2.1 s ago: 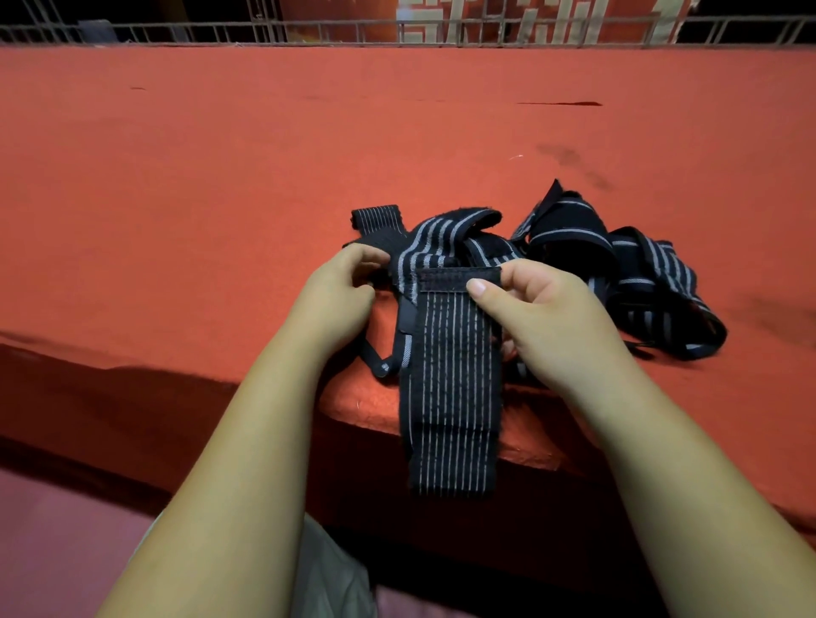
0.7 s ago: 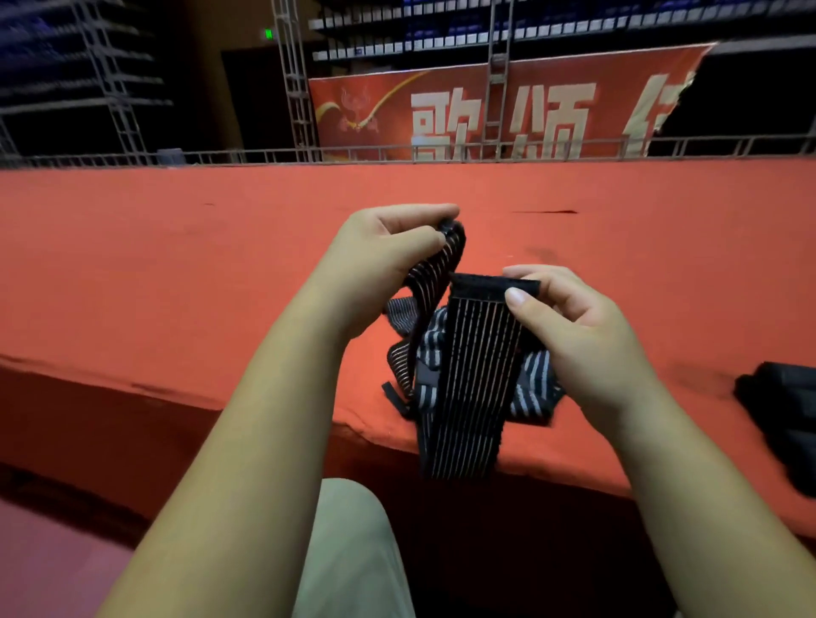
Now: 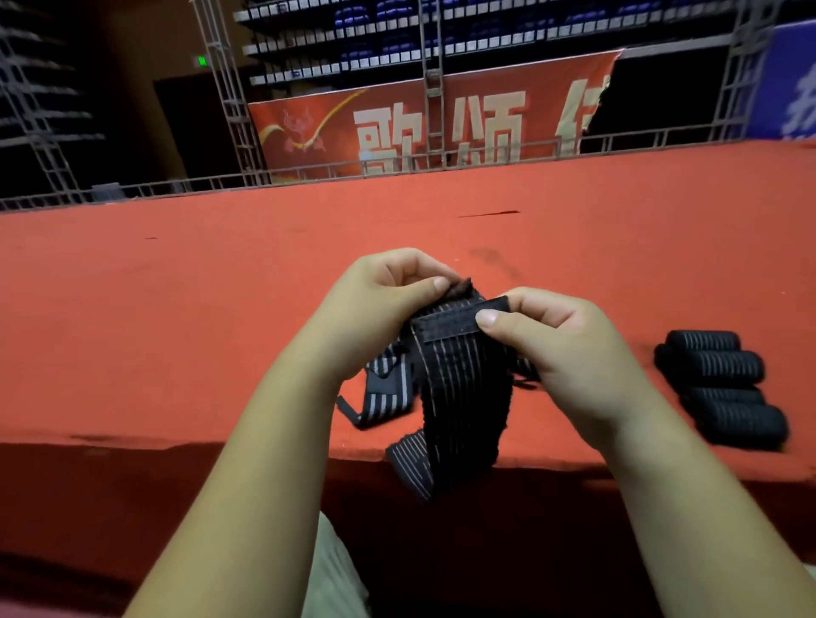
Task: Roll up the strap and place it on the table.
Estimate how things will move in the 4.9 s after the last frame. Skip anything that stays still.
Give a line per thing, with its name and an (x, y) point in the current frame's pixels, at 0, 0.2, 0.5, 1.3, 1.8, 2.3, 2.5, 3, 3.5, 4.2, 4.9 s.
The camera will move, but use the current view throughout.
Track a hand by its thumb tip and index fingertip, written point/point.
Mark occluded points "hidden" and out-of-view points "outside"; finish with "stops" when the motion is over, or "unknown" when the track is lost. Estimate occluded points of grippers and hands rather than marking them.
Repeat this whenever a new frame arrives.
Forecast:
black pinstriped strap: (467, 389) (495, 405) (516, 421) (553, 485) (516, 460) (510, 505) (508, 511) (496, 463) (498, 462) (497, 454) (501, 452)
black pinstriped strap: (431, 395) (449, 405) (475, 424) (494, 473) (489, 464) (497, 426) (489, 405) (492, 455) (496, 458) (497, 452) (501, 449)
left hand: (439, 288)/(450, 290) (460, 300)/(456, 314) (482, 329)/(483, 323) (484, 398)/(488, 394) (484, 391)/(494, 387) (466, 382)/(474, 378) (463, 384)/(470, 379) (467, 388)/(481, 386) (464, 385)/(485, 387) (476, 392)/(480, 376) (479, 386)/(488, 376)
right hand: (487, 317)/(476, 331) (508, 339)/(506, 359) (532, 356)/(534, 384) (539, 418)/(545, 429) (540, 404)/(532, 411) (526, 455)/(527, 467) (522, 428)/(513, 428) (514, 400)/(505, 401) (518, 393)/(511, 399) (522, 392)/(533, 389) (523, 396)/(514, 379)

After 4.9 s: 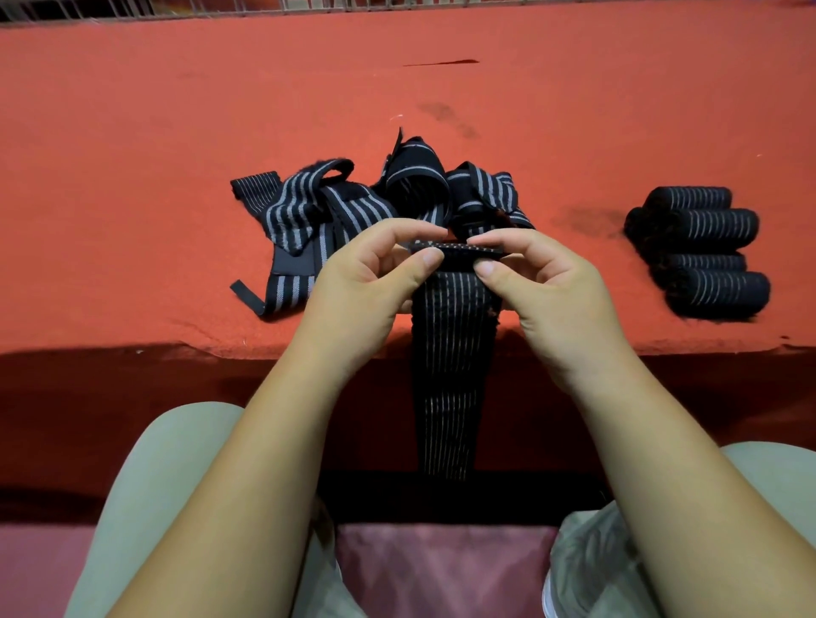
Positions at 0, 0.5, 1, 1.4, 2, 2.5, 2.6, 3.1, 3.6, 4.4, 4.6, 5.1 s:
black pinstriped strap: (453, 342) (449, 337) (456, 327) (461, 333) (459, 335) (457, 333) (459, 331) (456, 322) (458, 324) (456, 316) (457, 310) (469, 311)
black pinstriped strap: (453, 338) (449, 331) (456, 323) (461, 326) (459, 326) (457, 324) (459, 322) (456, 313) (458, 312) (457, 301) (458, 294) (467, 292)
left hand: (428, 258)/(440, 244) (429, 275)/(439, 264) (430, 276)/(436, 259) (433, 287)/(439, 261) (430, 285)/(430, 257) (428, 281)/(433, 254) (430, 283)/(436, 256) (432, 283)/(430, 257) (430, 288)/(428, 263) (418, 263)/(411, 251) (425, 258)/(416, 250) (427, 271)/(419, 253)
right hand: (484, 271)/(475, 248) (474, 268)/(467, 246) (480, 272)/(474, 257) (488, 264)/(475, 256) (482, 279)/(477, 258) (491, 260)/(476, 256) (494, 257)/(477, 257) (485, 279)/(480, 247) (483, 275)/(475, 251) (482, 274)/(471, 250) (486, 267)/(483, 231) (497, 256)/(478, 236)

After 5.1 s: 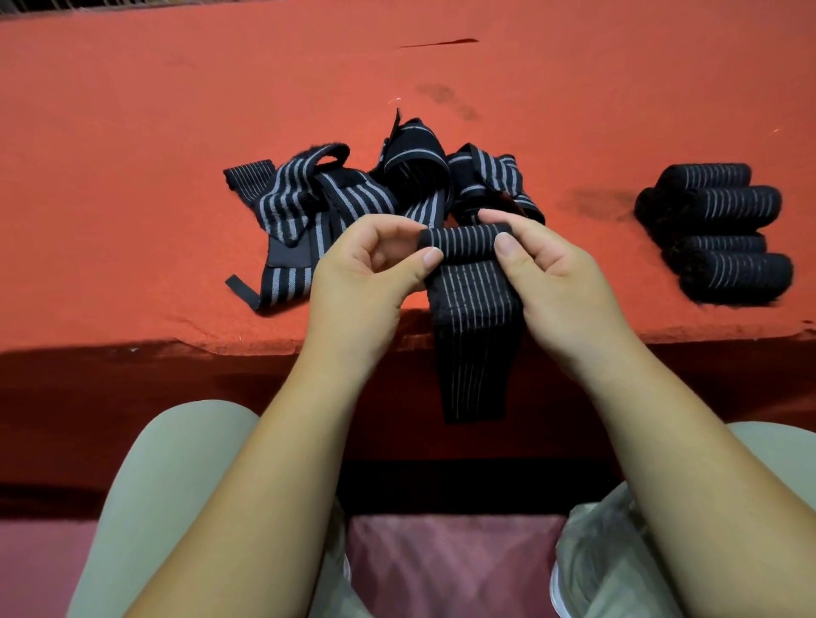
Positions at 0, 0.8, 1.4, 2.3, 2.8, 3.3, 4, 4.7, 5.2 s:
black pinstriped strap: (473, 301) (469, 306) (464, 306) (458, 308) stops
black pinstriped strap: (471, 280) (466, 278) (465, 277) (458, 274) (459, 267) (459, 260) (459, 256) stops
left hand: (428, 259)/(419, 240) (424, 255)/(416, 241) (442, 279)/(447, 227) (425, 283)/(441, 247) (438, 266)/(436, 238) (428, 243)/(440, 249) (430, 266)/(434, 252) (430, 269)/(431, 246) (424, 258)/(426, 248)
right hand: (501, 242)/(482, 221) (500, 248)/(474, 228) (492, 249)/(474, 248) (491, 265)/(474, 243) (490, 260)/(477, 229) (484, 257)/(476, 226) (490, 258)/(484, 232) (490, 253)/(479, 237) (492, 253)/(477, 254)

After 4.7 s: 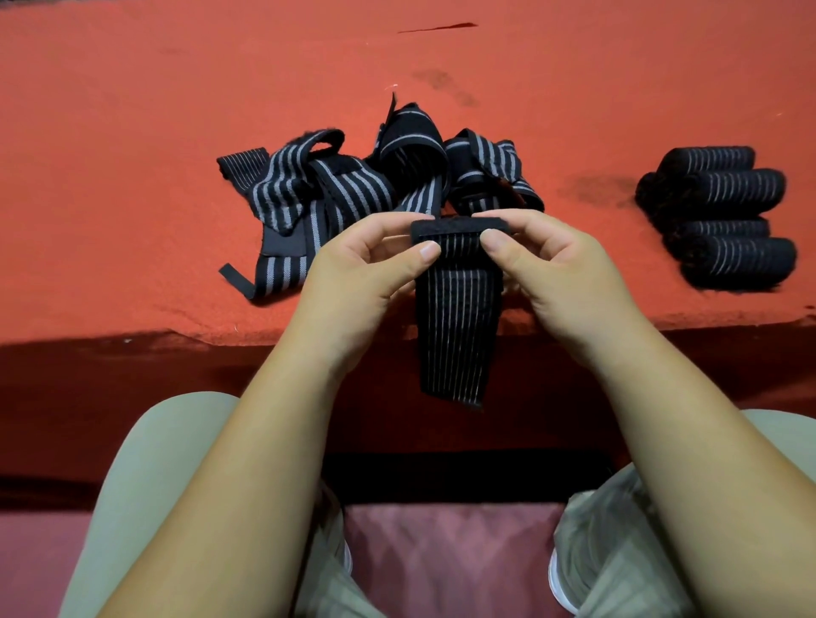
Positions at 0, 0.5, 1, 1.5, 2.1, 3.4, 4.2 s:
black pinstriped strap: (458, 293) (454, 293) (457, 291) (457, 288) (451, 287) (451, 286) (458, 268)
right hand: (489, 240)/(477, 223) (490, 239)/(475, 241) (489, 252)/(475, 226) (489, 238)/(475, 215) (483, 249)/(481, 215) (485, 267)/(475, 237) (485, 258)/(480, 227)

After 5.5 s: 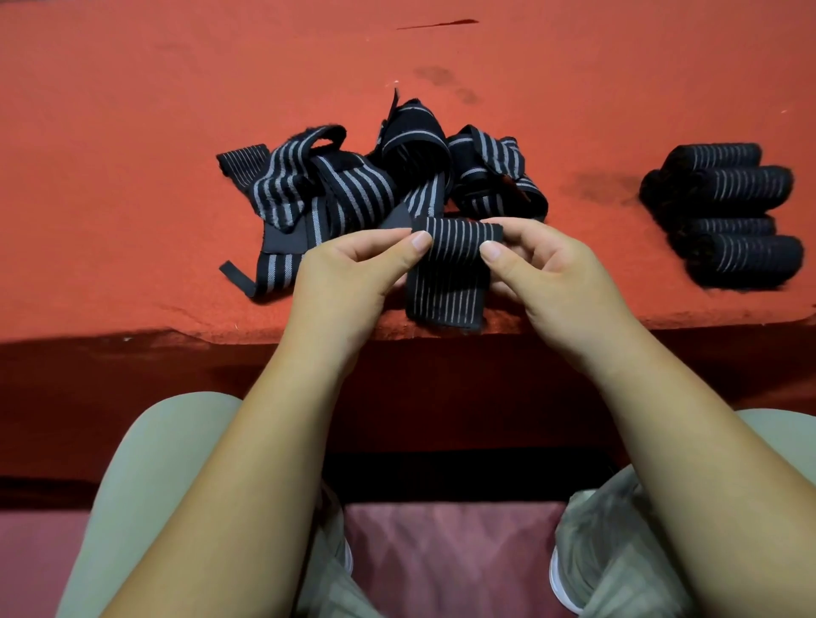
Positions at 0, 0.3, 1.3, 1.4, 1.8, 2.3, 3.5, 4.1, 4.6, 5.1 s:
black pinstriped strap: (453, 261) (455, 260) (473, 241) (481, 237) (523, 218) (585, 204) (671, 223) (683, 217) (720, 217) (720, 217)
black pinstriped strap: (455, 243) (457, 245) (473, 241) (481, 237) (523, 218) (585, 204) (671, 223) (683, 217) (720, 217) (720, 217)
left hand: (419, 241)/(416, 238) (419, 253)/(410, 240) (453, 254)/(450, 221) (465, 250)/(460, 214) (538, 233)/(541, 198) (642, 205)/(651, 148) (746, 223)/(731, 185) (674, 221)/(667, 190) (465, 205)/(473, 183) (236, 193)/(236, 178)
right hand: (492, 253)/(476, 232) (491, 260)/(485, 228) (525, 231)/(518, 206) (536, 231)/(529, 206) (608, 200)/(592, 191) (716, 182)/(694, 179) (791, 213)/(792, 191) outside (540, 178)/(543, 156) (396, 193)/(383, 181)

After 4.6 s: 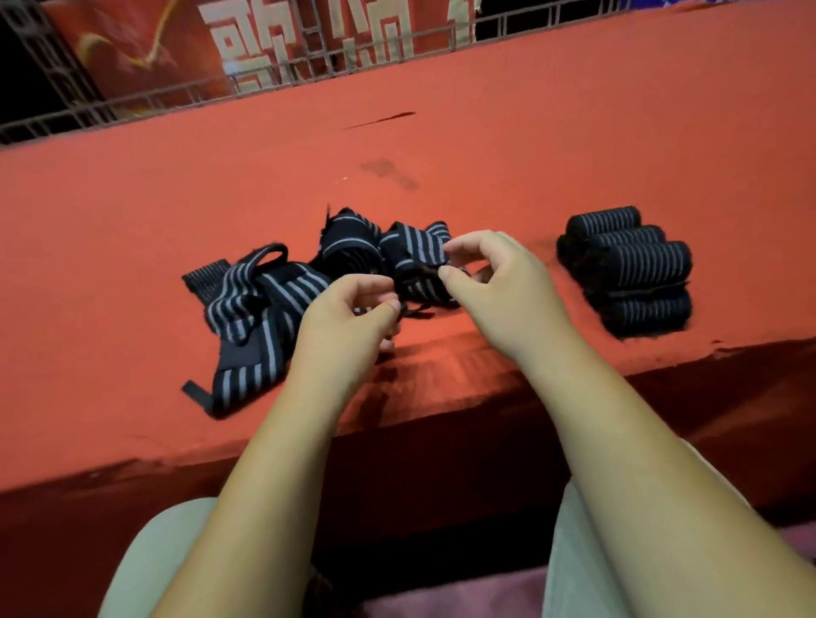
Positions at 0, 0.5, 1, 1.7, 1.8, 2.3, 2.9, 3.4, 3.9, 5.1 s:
black pinstriped strap: (205, 280) (205, 280) (205, 280) (205, 280) (206, 287) (196, 289) (206, 280) (262, 357) (285, 365) (349, 361)
left hand: (389, 302)/(392, 284) (189, 322)/(187, 310) (180, 362)/(181, 351) (218, 322)/(230, 299) (226, 323)/(236, 304) (176, 290)/(147, 263) (131, 275)/(120, 228) (193, 322)/(191, 298) (190, 329)/(203, 319) (280, 277)/(274, 262)
right hand: (446, 272)/(444, 254) (326, 303)/(313, 295) (263, 336)/(246, 332) (233, 294)/(220, 294) (225, 295)/(208, 295) (216, 305)/(200, 310) (210, 268)/(200, 249) (267, 346)/(271, 351) (278, 328)/(287, 339) (351, 277)/(379, 310)

